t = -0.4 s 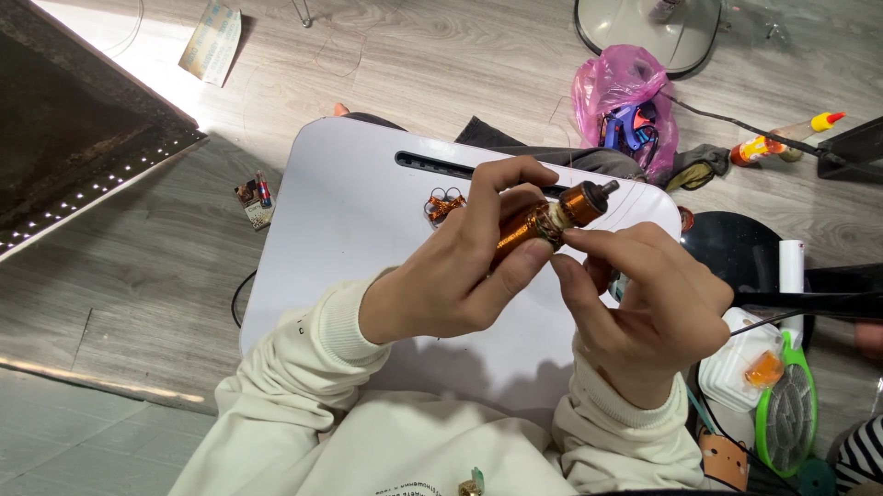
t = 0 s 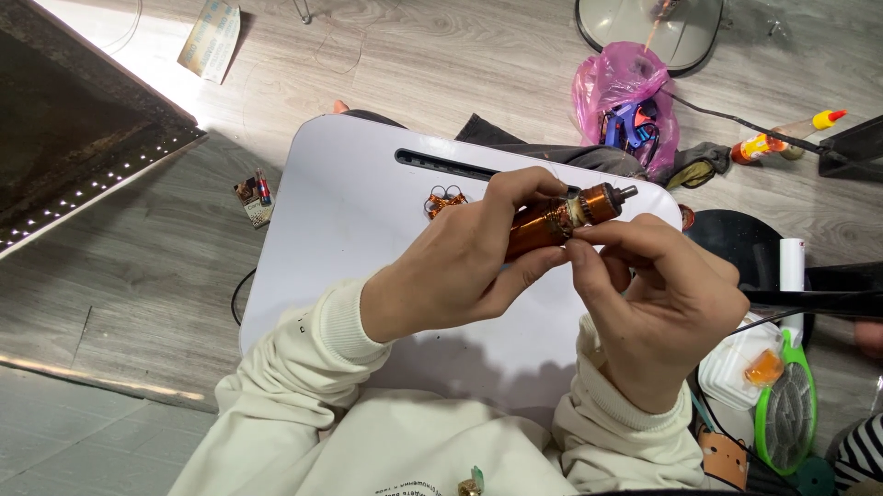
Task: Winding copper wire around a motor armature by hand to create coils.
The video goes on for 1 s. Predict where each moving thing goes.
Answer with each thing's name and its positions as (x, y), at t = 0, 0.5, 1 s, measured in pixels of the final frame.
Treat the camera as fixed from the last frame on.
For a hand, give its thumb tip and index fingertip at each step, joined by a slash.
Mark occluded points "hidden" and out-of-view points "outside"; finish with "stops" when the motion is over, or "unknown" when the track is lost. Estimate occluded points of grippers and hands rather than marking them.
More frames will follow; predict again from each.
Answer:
right hand: (574, 228)/(586, 235) (630, 236)/(632, 235) (651, 232)/(646, 225)

